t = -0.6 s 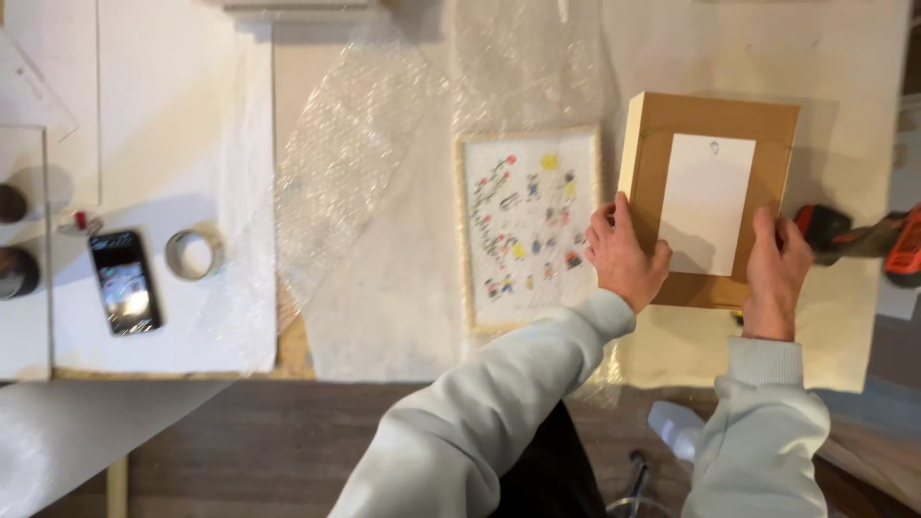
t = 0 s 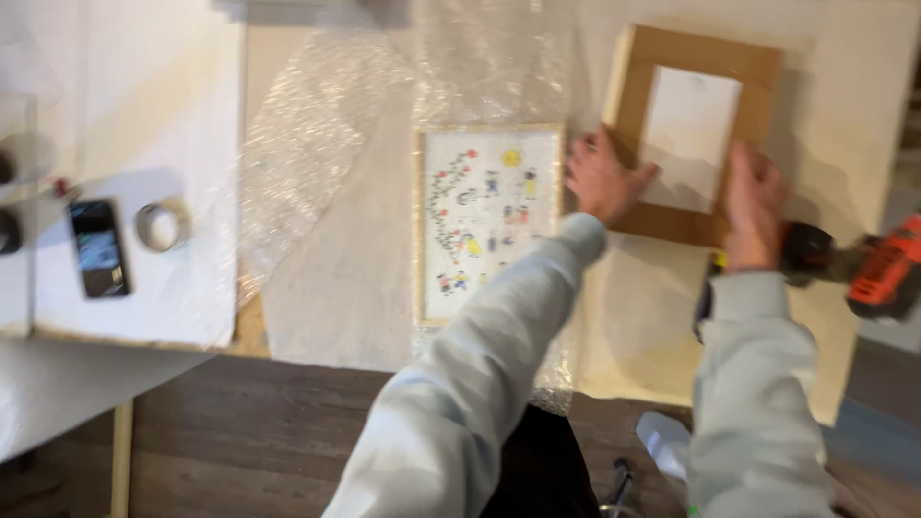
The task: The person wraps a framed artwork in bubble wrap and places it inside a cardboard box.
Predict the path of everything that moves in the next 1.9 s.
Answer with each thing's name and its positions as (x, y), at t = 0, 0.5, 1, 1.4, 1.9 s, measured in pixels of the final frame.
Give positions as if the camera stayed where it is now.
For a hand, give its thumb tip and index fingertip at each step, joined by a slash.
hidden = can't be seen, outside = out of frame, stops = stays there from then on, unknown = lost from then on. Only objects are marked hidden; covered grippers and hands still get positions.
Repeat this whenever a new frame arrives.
brown-backed box frame with white label: (691, 137) (684, 104) (661, 122) stops
yellow and black utility knife: (709, 291) (709, 291) (718, 305) (724, 329) (724, 329)
left hand: (651, 172)/(598, 124) (649, 144)/(595, 98) (524, 264)/(510, 253) (505, 271)/(508, 246) (511, 253)/(489, 230)
right hand: (738, 147)/(737, 156) (775, 127)/(753, 120) (698, 334)/(719, 317) (547, 302)/(551, 286) (496, 304)/(500, 294)

